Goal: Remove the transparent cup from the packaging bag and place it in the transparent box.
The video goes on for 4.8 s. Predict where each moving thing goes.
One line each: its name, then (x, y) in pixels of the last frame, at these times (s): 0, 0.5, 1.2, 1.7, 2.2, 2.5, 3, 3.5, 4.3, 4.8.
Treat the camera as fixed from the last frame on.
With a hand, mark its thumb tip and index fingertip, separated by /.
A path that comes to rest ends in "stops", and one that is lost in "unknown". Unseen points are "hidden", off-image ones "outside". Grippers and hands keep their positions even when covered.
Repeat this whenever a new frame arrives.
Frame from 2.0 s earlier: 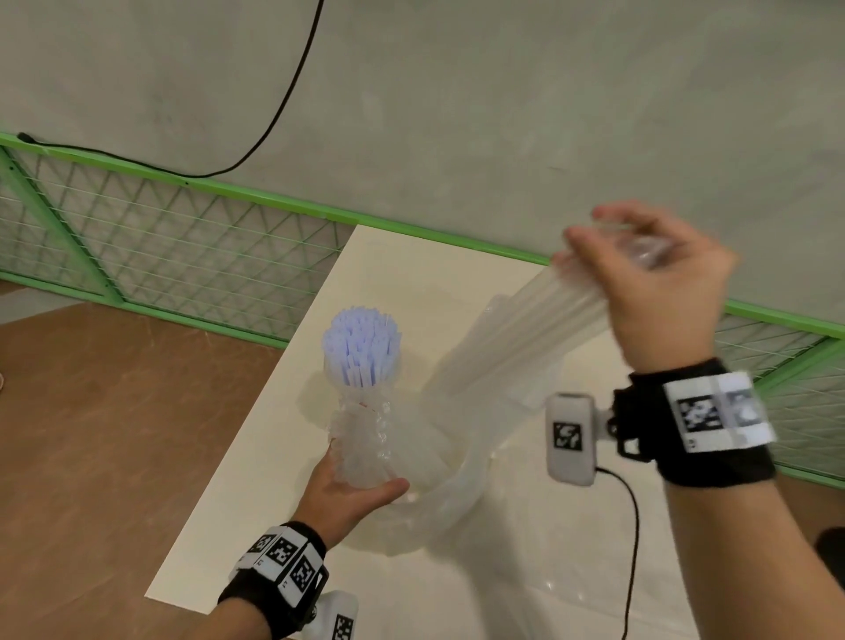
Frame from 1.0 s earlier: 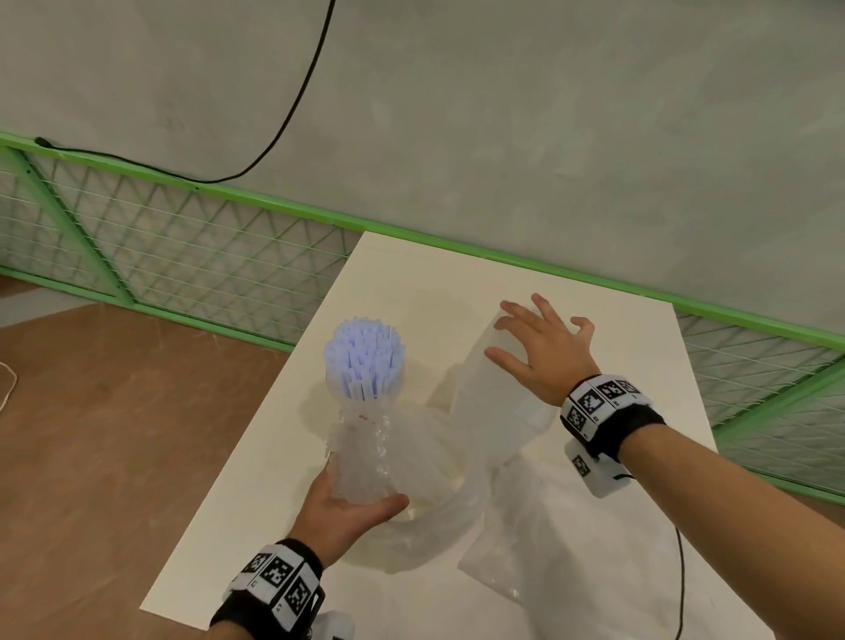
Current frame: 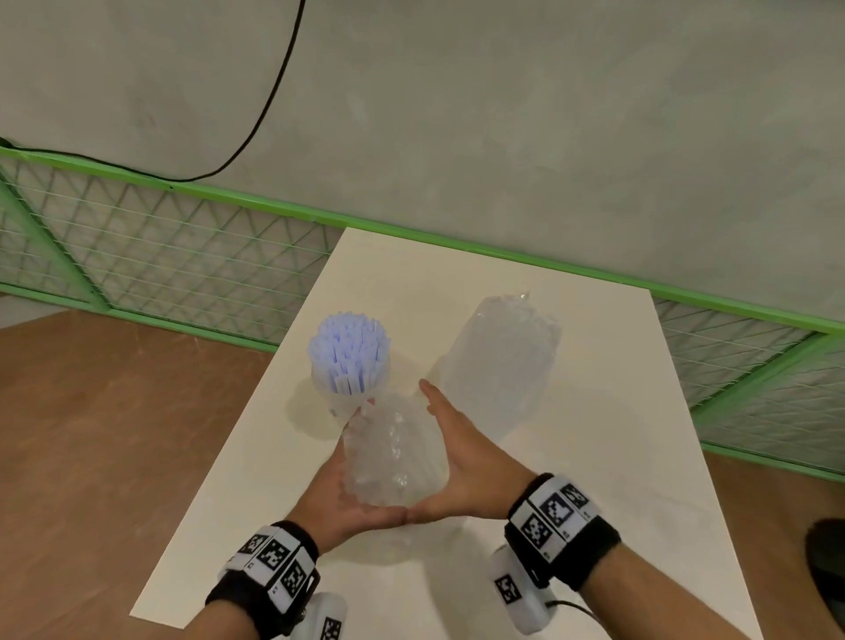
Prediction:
bundle of clear straws: (395, 453) (410, 459) (415, 462) (390, 451) (380, 457) (380, 457) (380, 451) (387, 451) stops
handful of clear straws: hidden hidden hidden hidden (433, 460) (442, 471) (438, 463) (459, 441) (544, 354) (539, 291)
left hand: (411, 519)/(380, 412) (422, 509)/(413, 420) (431, 517)/(421, 445) (415, 507)/(396, 443) (416, 514)/(399, 451) (424, 509)/(401, 450) (419, 505)/(400, 454) stops
right hand: (401, 515)/(423, 380) (408, 512)/(407, 426) (410, 510)/(410, 434) (401, 495)/(398, 400) (404, 492)/(418, 423) (424, 476)/(420, 443) (422, 464)/(421, 447) (446, 423)/(440, 404) (575, 282)/(607, 247) (550, 226)/(568, 207)

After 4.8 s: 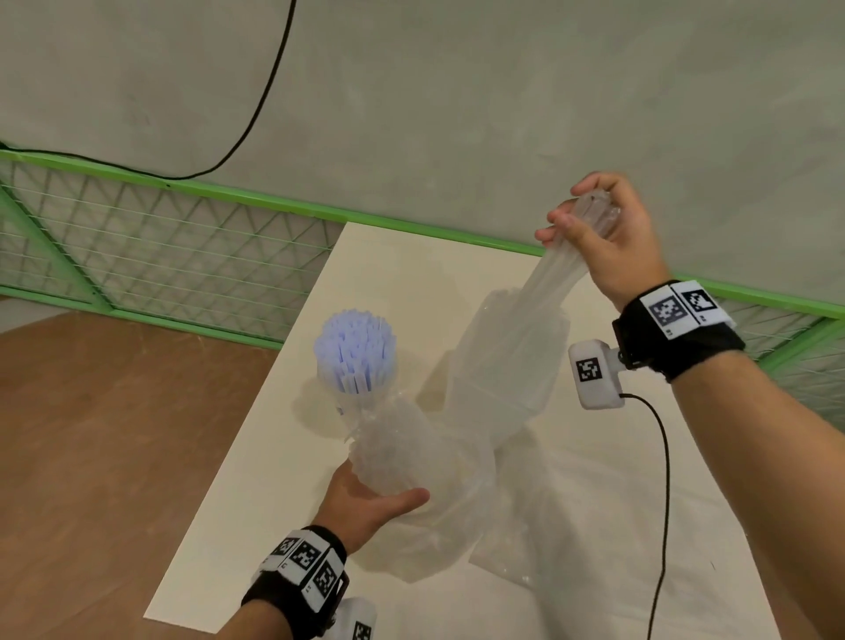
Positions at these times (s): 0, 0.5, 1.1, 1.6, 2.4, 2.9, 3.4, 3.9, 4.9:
bundle of clear straws: (399, 449) (396, 449) (397, 449) (398, 449) (393, 462) (390, 466) (388, 465) (390, 464) (392, 455)
handful of clear straws: hidden hidden hidden hidden hidden (426, 425) (433, 429) (448, 428) (508, 362)
left hand: (426, 499)/(405, 455) (425, 496)/(404, 453) (426, 496)/(405, 454) (427, 498)/(405, 456) (429, 508)/(407, 454) (429, 510)/(407, 454) (429, 507)/(407, 451) (430, 504)/(403, 433) (427, 501)/(404, 456)
right hand: (558, 217)/(577, 196) (543, 228)/(556, 205) (480, 339)/(472, 299) (482, 341)/(470, 309) (421, 454)/(383, 393) (420, 461)/(397, 413) (415, 439)/(398, 408) (426, 423)/(417, 404) (518, 288)/(540, 270)

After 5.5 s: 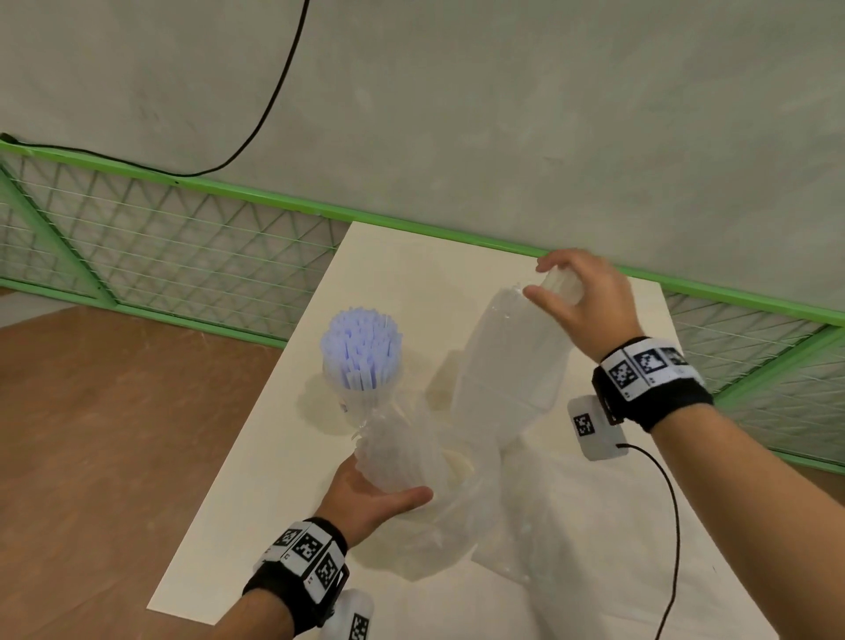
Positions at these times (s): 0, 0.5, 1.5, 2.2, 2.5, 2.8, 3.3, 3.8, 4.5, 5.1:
handful of clear straws: hidden hidden hidden (445, 431) (457, 438) (451, 442) (450, 440) (468, 453) (570, 340) (568, 310)
left hand: (430, 497)/(404, 452) (429, 495)/(406, 450) (435, 499)/(413, 437) (428, 487)/(413, 440) (430, 486)/(410, 448) (429, 486)/(412, 447) (430, 482)/(417, 437) (427, 486)/(418, 436) (423, 486)/(412, 443) (423, 487)/(406, 440)
right hand: (526, 290)/(539, 273) (487, 355)/(492, 304) (431, 440)/(395, 377) (427, 432)/(419, 418) (440, 440)/(429, 424) (421, 448)/(424, 428) (428, 439)/(428, 435) (436, 458)/(443, 440) (596, 265)/(625, 246) (594, 234)/(607, 213)

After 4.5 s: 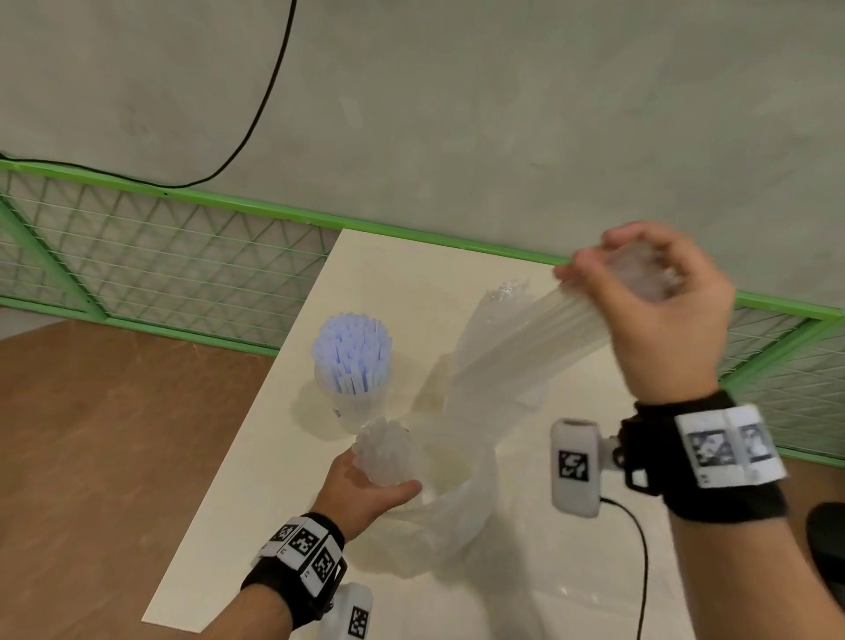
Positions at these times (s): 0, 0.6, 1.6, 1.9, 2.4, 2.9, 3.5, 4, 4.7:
handful of clear straws: (552, 337) (551, 309) hidden hidden hidden hidden hidden hidden hidden
left hand: (417, 486)/(405, 445) (417, 488)/(399, 442) (417, 484)/(399, 443) (418, 484)/(400, 443) (420, 478)/(403, 442) (421, 477)/(405, 441) (428, 479)/(408, 437) (424, 476)/(417, 437) (421, 452)/(420, 443)
right hand: (573, 264)/(600, 245) (573, 235)/(585, 214) (486, 357)/(477, 322) (465, 351)/(461, 319) (464, 353)/(468, 331) (470, 340)/(473, 316) (405, 448)/(390, 364) (417, 450)/(411, 427) (422, 432)/(413, 416)

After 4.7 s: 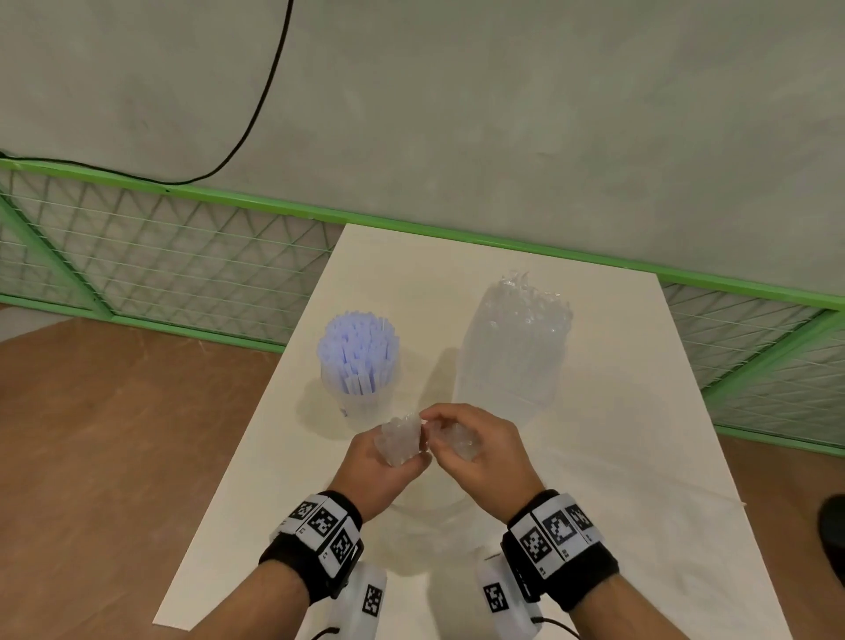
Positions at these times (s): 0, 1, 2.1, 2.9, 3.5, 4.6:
bundle of clear straws: (400, 441) (403, 430) (407, 432) (405, 433) (407, 435) (456, 423)
handful of clear straws: (458, 442) (582, 334) (561, 318) hidden hidden hidden
left hand: (431, 454)/(430, 444) (428, 443)/(428, 444) (432, 444)/(433, 445) (432, 446)/(432, 447) (432, 447)/(431, 447) (428, 489)/(422, 444)
right hand: (432, 434)/(423, 418) (629, 250)/(647, 223) (559, 243)/(561, 225) (496, 363)/(486, 320) (463, 352)/(471, 325) (441, 382)/(451, 385)

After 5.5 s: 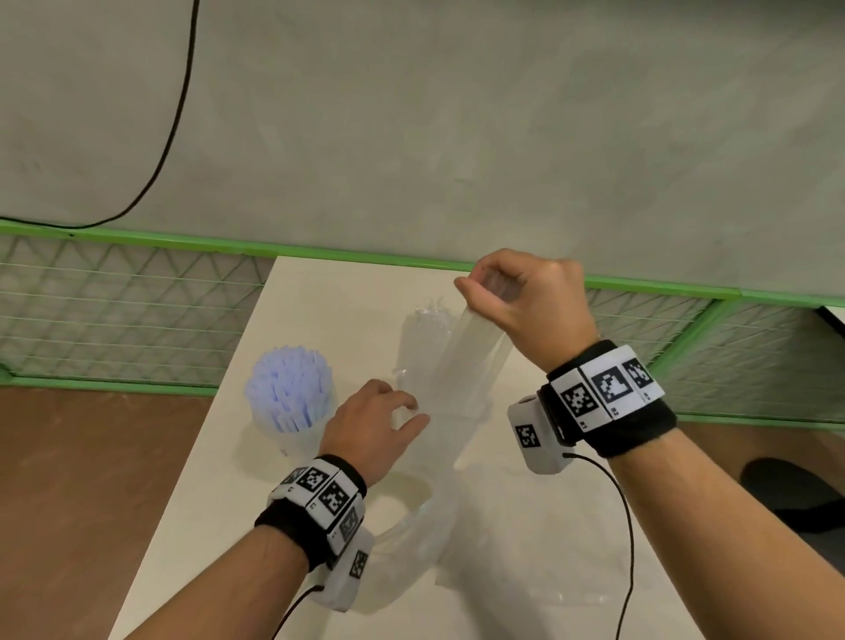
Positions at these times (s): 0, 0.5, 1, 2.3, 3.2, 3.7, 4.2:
left hand: (426, 410)/(418, 406) (453, 402)/(438, 400) (446, 397)/(445, 337) (416, 379)/(412, 332) (429, 352)/(422, 308) (441, 366)/(431, 321) (437, 359)/(432, 315)
right hand: (462, 277)/(475, 285) (440, 355)/(435, 333) (461, 413)/(475, 355) (437, 412)/(436, 365) (440, 339)/(469, 311) (464, 332)/(481, 306) (444, 366)/(438, 329)

